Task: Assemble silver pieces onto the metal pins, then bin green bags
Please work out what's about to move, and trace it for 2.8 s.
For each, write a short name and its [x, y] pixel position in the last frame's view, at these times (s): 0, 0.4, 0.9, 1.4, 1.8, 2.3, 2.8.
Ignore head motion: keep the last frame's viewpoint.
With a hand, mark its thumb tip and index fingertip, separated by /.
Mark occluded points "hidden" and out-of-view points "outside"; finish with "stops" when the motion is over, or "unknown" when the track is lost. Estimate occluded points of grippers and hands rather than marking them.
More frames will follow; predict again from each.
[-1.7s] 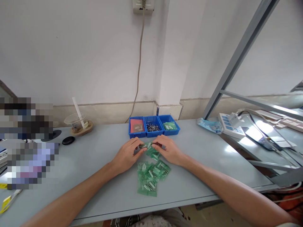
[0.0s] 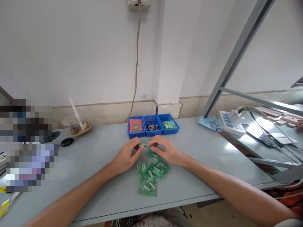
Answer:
left hand: [143, 147]/[140, 152] [144, 149]/[143, 151] [145, 149]/[144, 151] [146, 151]/[145, 152] stops
right hand: [152, 148]/[150, 148] [150, 148]/[154, 143] [149, 150]/[149, 148] [149, 151]/[149, 149] stops

